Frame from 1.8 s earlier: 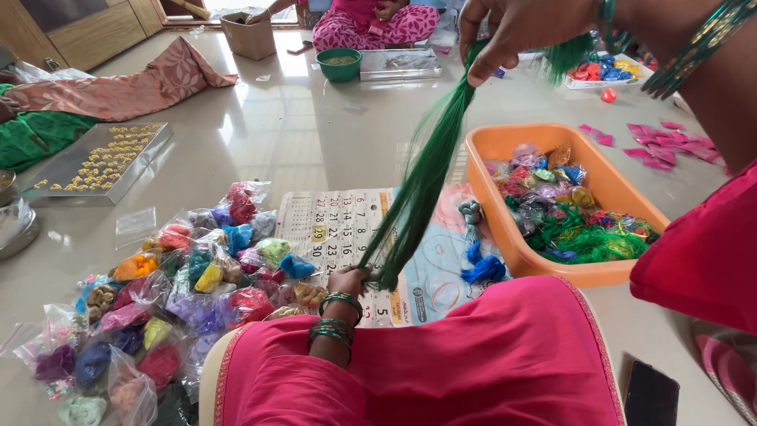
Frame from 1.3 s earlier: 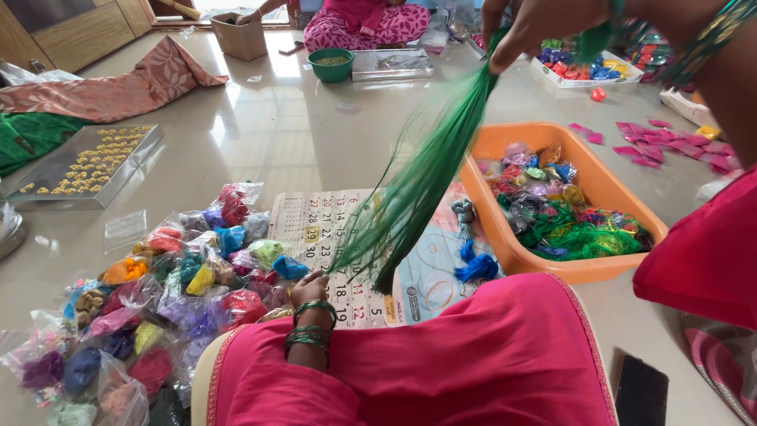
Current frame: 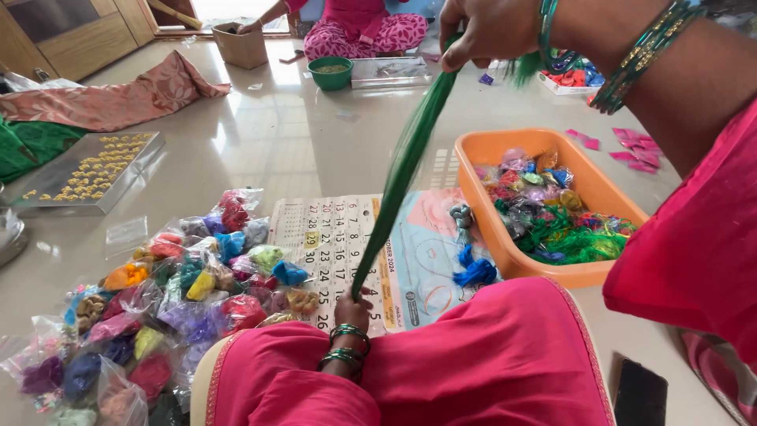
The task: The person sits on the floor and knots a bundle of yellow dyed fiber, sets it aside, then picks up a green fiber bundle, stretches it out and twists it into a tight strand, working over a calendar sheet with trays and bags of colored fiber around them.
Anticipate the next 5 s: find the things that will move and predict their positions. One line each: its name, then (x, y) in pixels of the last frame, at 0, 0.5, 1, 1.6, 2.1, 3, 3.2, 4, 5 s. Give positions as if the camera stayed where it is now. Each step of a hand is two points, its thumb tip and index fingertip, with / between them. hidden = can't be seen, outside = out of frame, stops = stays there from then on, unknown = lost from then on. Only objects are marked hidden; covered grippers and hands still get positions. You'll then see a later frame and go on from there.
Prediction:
green fiber bundle: (408, 160) (439, 196) (422, 208) (392, 172) (429, 229) (393, 180) (386, 188) (426, 164) (374, 231)
left hand: (359, 292)/(365, 288) (201, 261)/(191, 219) (169, 246)/(62, 141) (357, 270)/(359, 258) (303, 303)/(281, 266) (414, 182)/(387, 142) (387, 191)/(384, 187) (393, 242)/(394, 244) (356, 168)/(336, 55)
right hand: (442, 67)/(451, 56) (457, 138)/(458, 130) (437, 162)/(432, 143) (417, 101)/(417, 94) (457, 161)/(453, 151) (401, 185)/(393, 158) (396, 197)/(385, 169) (468, 106)/(458, 93) (389, 188)/(373, 168)

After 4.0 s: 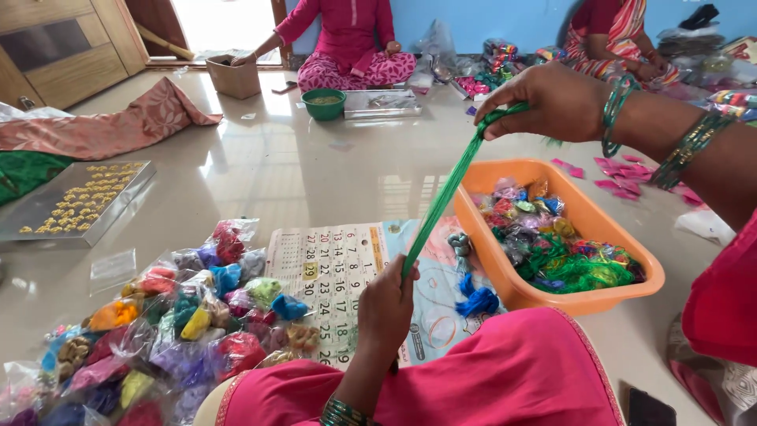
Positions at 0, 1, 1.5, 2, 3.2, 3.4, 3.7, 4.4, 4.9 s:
green fiber bundle: (447, 193) (404, 261) (426, 254) (400, 268) (422, 220) (429, 212) (439, 190) (416, 200) (429, 200)
left hand: (411, 269)/(411, 272) (400, 200)/(382, 89) unknown
right hand: (491, 138)/(480, 125) (420, 217)/(402, 197) (459, 205)/(444, 187) (425, 229)/(407, 206) (455, 170)/(446, 156) (474, 148)/(470, 134) (494, 113)/(491, 96) (463, 120)/(465, 114) (483, 118)/(483, 106)

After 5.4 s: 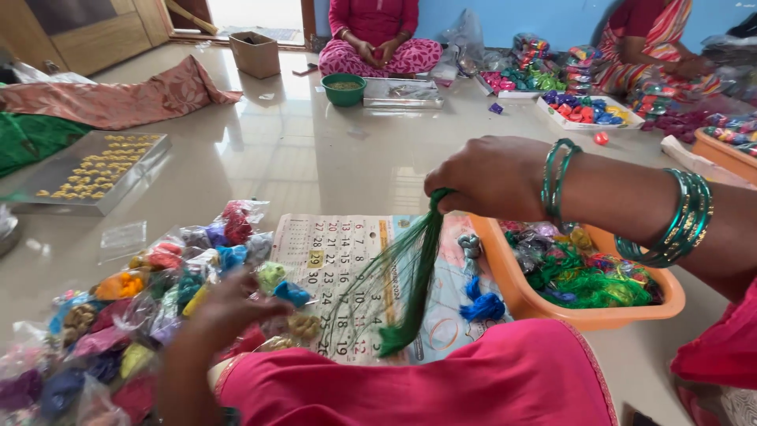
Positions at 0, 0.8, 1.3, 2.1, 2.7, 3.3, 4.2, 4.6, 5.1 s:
green fiber bundle: (422, 263) (401, 235) (412, 196) (429, 196) (412, 235) (418, 191) (414, 222) (419, 188) (421, 225)
left hand: (293, 309)/(271, 265) (413, 227)/(417, 225) (386, 252)/(384, 278) (387, 287)/(386, 297) (298, 229)/(242, 122) (366, 296)/(366, 287) (217, 212)/(163, 98) (411, 211)/(407, 185) (379, 331)/(379, 325)
right hand: (439, 211)/(436, 199) (423, 257)/(388, 220) (487, 134)/(473, 113) (500, 111)/(489, 93) (430, 196)/(424, 185) (465, 104)/(466, 90) (435, 169)/(435, 155) (441, 146)/(442, 130) (454, 148)/(454, 133)

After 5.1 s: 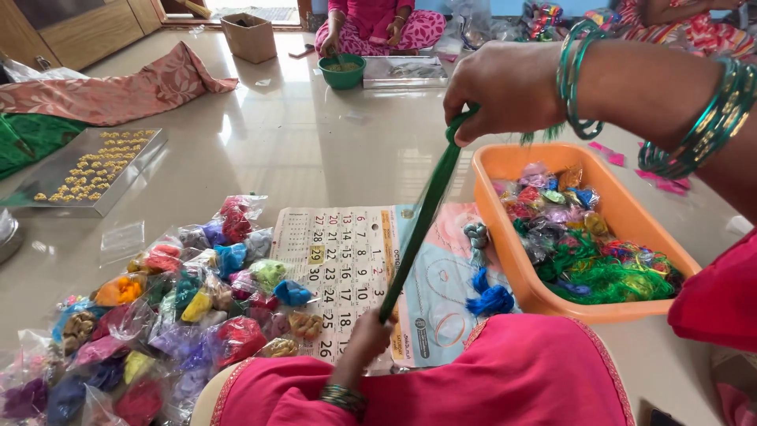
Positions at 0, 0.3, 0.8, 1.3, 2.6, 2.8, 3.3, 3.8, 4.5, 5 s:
green fiber bundle: (425, 221) (426, 243) (389, 284) (422, 193) (379, 289) (365, 339) (443, 213) (431, 233) (404, 255) (414, 256)
left hand: (385, 328)/(385, 321) (242, 306)/(224, 257) (444, 187)/(406, 118) (379, 275)/(373, 275) (215, 285)/(220, 296) (220, 254)/(237, 253) (396, 277)/(429, 318) (386, 278)/(413, 295) (313, 287)/(329, 303) (287, 256)/(270, 249)
right hand: (458, 143)/(458, 125) (460, 176)/(457, 160) (416, 180)/(407, 164) (492, 116)/(474, 102) (549, 303)/(519, 271) (534, 373)/(497, 352) (479, 119)/(488, 105) (467, 178)/(475, 173) (459, 196)/(449, 191) (442, 210)/(434, 201)

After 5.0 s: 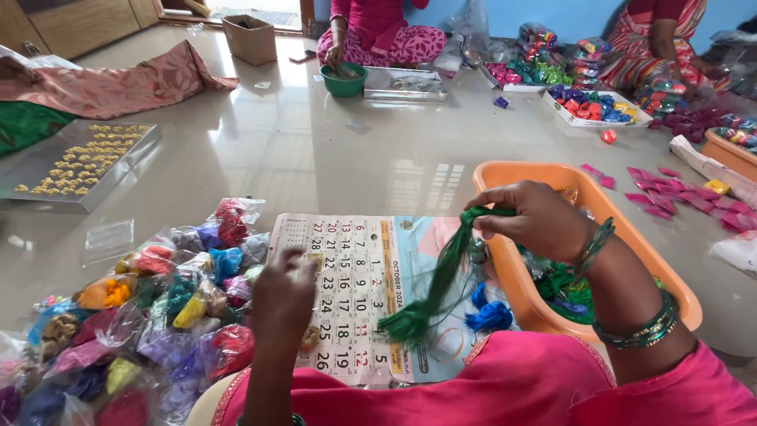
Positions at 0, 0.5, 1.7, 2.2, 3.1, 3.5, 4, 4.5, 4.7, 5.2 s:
green fiber bundle: (446, 270) (459, 243) (525, 292) (512, 275) (503, 298) (494, 319) (531, 278) (521, 281) (465, 275) (477, 323)
left hand: (321, 263)/(303, 254) (458, 259)/(460, 247) (407, 311)/(401, 298) (444, 304)/(442, 326) (421, 301)/(452, 319) (409, 361)/(400, 377) (566, 307)/(560, 272) (395, 323)/(390, 341) (339, 273)/(343, 290) (361, 272)/(379, 262)
right hand: (476, 227)/(467, 218) (488, 210)/(483, 208) (566, 233)/(543, 223) (608, 227)/(587, 224) (608, 237)/(584, 230) (609, 239)/(591, 231) (570, 256)/(545, 248) (674, 227)/(655, 220) (620, 269)/(602, 262) (615, 377)/(589, 370)

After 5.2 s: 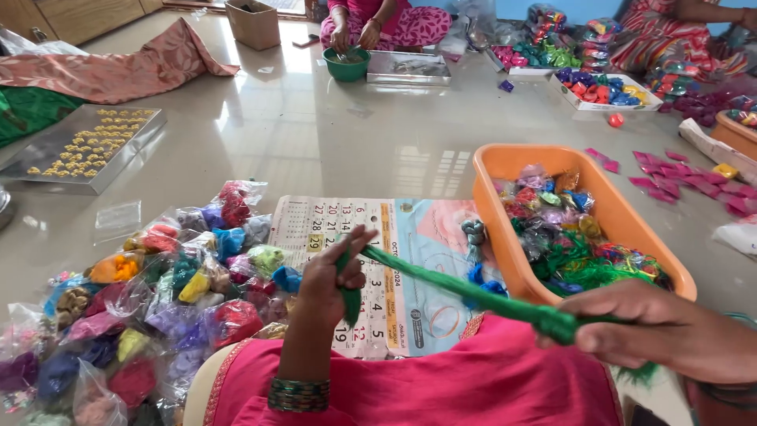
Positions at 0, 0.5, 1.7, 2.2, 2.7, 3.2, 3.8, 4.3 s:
green fiber bundle: (455, 285) (597, 230) (451, 215) (393, 258) (384, 259) (393, 265) (405, 262) (407, 270)
left hand: (343, 239)/(361, 229) (464, 299)/(473, 313) (419, 276)/(423, 291) (384, 246)/(400, 250) (381, 256)/(392, 264) (392, 272)/(388, 278) (395, 269)/(389, 281) (390, 277)/(380, 286)
right hand: (583, 331)/(559, 326) outside/(742, 130) (489, 151)/(485, 150) (406, 247)/(399, 242) (398, 263)/(393, 273) (409, 263)/(410, 272) (421, 247)/(423, 258) (420, 249)/(410, 251)

